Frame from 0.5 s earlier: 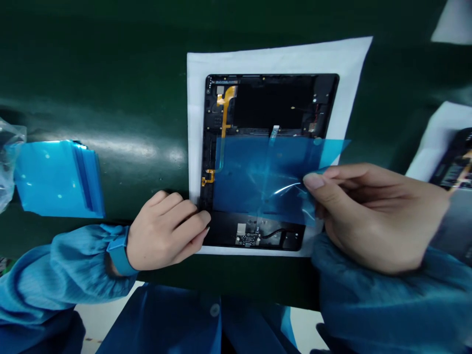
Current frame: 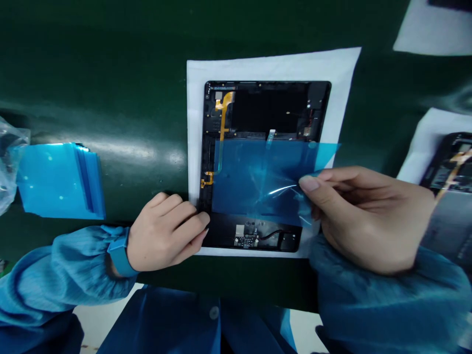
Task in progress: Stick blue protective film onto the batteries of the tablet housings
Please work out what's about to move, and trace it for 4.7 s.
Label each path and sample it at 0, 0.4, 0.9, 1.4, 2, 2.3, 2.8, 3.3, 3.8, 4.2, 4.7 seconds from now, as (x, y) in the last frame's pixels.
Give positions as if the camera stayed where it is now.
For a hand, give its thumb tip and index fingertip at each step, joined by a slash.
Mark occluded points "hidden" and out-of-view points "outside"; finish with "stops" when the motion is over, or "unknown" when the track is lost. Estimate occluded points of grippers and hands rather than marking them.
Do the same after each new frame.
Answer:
blue protective film sheet: (268, 181) (266, 179) (261, 178) (261, 179) (261, 181) (258, 174) (254, 176) (253, 174) (252, 178) (247, 173) (247, 174)
left hand: (202, 224)/(204, 218) (203, 225)/(205, 218) (202, 224)/(205, 218) (201, 225)/(205, 218) (203, 206)/(213, 185) (232, 184)/(252, 176) (219, 194)/(228, 117) (212, 214)/(213, 119) (212, 216)/(216, 121) (208, 217)/(213, 116) (238, 100)/(235, 67)
right hand: (296, 179)/(305, 179) (295, 182)/(303, 180) (292, 183)/(301, 181) (292, 182)/(299, 181) (315, 169)/(321, 175) (340, 161)/(328, 175) (255, 196)/(253, 167) (217, 230)/(216, 179) (224, 253)/(221, 202) (277, 208)/(281, 153) (319, 193)/(321, 164)

